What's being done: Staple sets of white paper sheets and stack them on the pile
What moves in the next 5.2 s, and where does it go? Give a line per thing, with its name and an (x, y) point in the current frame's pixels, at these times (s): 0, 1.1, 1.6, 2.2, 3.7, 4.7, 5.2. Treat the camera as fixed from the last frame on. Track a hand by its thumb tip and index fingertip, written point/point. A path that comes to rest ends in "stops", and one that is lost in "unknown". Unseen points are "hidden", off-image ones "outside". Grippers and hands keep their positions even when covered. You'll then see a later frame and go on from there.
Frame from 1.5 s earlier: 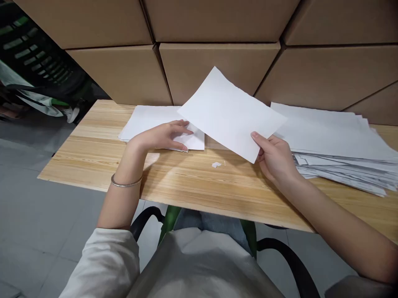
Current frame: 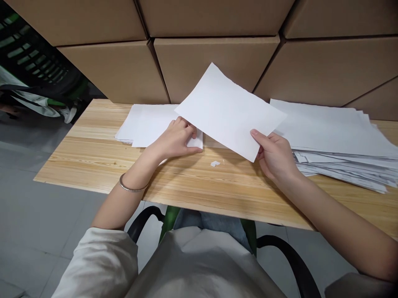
set of white paper sheets: (229, 112) (190, 110) (191, 110) (187, 108) (257, 109) (256, 133) (240, 161)
left hand: (201, 151)/(194, 140) (199, 152)/(197, 136) (198, 150)/(198, 133) (199, 151)/(197, 135) (195, 122)/(193, 102) (207, 129)/(207, 115) (206, 124)/(206, 130)
right hand: (251, 128)/(252, 134) (219, 133)/(217, 129) (217, 134)/(216, 132) (214, 132)/(213, 128) unknown

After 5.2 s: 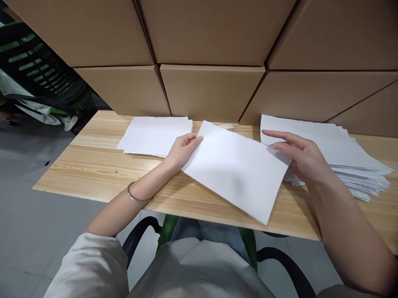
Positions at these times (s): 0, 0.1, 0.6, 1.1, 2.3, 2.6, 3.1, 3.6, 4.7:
set of white paper sheets: (236, 171) (235, 176) (228, 176) (226, 171) (229, 176) (214, 161) (266, 122) (315, 138) (316, 143)
left hand: (205, 136)/(205, 141) (207, 141)/(207, 147) (202, 149)/(204, 144) (201, 147)/(205, 142) (202, 147)/(205, 140) (196, 142)/(204, 132) (195, 132)/(195, 115) (193, 137)/(192, 129) (183, 138)/(183, 142)
right hand: (269, 145)/(263, 139) (260, 152)/(253, 139) (247, 159)/(238, 156) (238, 154)/(237, 146) (216, 145)/(211, 125) (200, 177)/(201, 144) (263, 142)/(246, 125) (324, 147)/(298, 133) (251, 148)/(242, 152)

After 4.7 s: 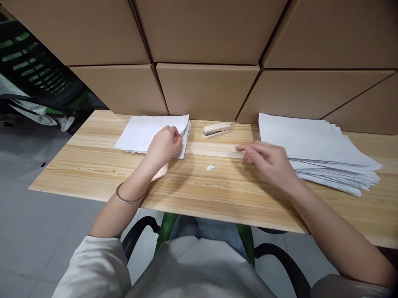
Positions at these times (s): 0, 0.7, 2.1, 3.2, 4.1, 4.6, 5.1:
set of white paper sheets: (151, 133) (219, 168) (221, 162) (220, 162) (221, 162) (221, 162) (218, 158)
left hand: (180, 136)/(181, 141) (195, 139)/(193, 139) (173, 144)/(174, 148) (174, 140)/(172, 140) (178, 128)/(171, 132) (182, 120)/(160, 133) (239, 190)/(224, 185)
right hand: (247, 146)/(238, 150) (245, 159)/(244, 165) (247, 157)/(250, 164) stops

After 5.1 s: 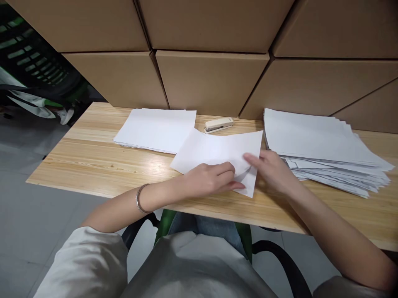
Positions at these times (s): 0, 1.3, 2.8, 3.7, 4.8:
set of white paper sheets: (220, 156) (243, 140) (241, 171) (229, 166) (223, 178)
left hand: (241, 189)/(225, 183) (205, 131)/(203, 127) (202, 147)/(203, 137) (199, 138)/(205, 133) (209, 150)/(215, 132)

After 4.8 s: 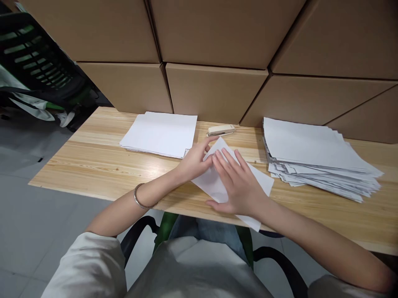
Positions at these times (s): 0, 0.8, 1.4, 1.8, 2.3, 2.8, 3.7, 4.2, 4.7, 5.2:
set of white paper sheets: (229, 180) (292, 119) (312, 138) (311, 143) stops
set of white paper sheets: (160, 134) (160, 134) (160, 134) (160, 134) (174, 137) (225, 162) (233, 163) (224, 168) stops
white paper sheet: hidden hidden hidden hidden hidden hidden hidden (174, 149) (169, 153) (163, 142)
left hand: (212, 155)/(218, 138) (188, 124)/(186, 106) (194, 131)/(197, 130) (194, 137)/(184, 129) (197, 141)/(195, 146) (203, 136)/(200, 141) (188, 139)/(180, 137) (195, 135)/(190, 145) (200, 143)/(198, 148) (176, 124)/(174, 132)
right hand: (207, 195)/(212, 153) (280, 143)/(263, 123) (310, 148)/(289, 138) (288, 151)/(283, 146) (244, 146)/(234, 157) (253, 155)/(258, 160) (261, 152)/(265, 159) (247, 159)/(253, 166) (244, 162)/(249, 171) (242, 162)/(248, 172)

